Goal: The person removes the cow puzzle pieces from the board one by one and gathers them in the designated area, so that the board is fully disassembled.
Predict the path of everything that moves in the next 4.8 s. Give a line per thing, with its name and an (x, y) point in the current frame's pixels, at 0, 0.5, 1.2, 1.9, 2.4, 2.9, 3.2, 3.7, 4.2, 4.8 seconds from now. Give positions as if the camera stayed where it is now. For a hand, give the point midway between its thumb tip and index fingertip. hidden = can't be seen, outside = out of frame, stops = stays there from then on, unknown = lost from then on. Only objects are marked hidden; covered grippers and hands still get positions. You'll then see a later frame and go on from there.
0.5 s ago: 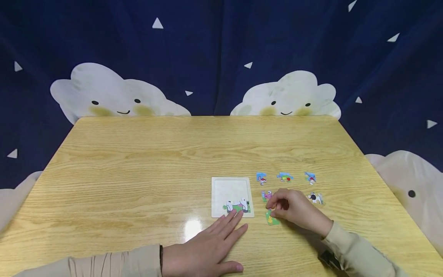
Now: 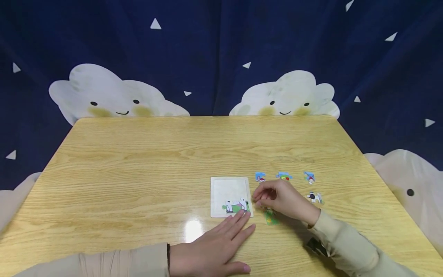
puzzle piece with cow legs and grass: (232, 207) (232, 207) (232, 207) (235, 205) (268, 204) (291, 216) stops
right hand: (258, 201) (235, 199) (233, 201) (236, 200) (271, 200) (294, 211) (293, 213) (281, 205) (245, 196) (244, 199)

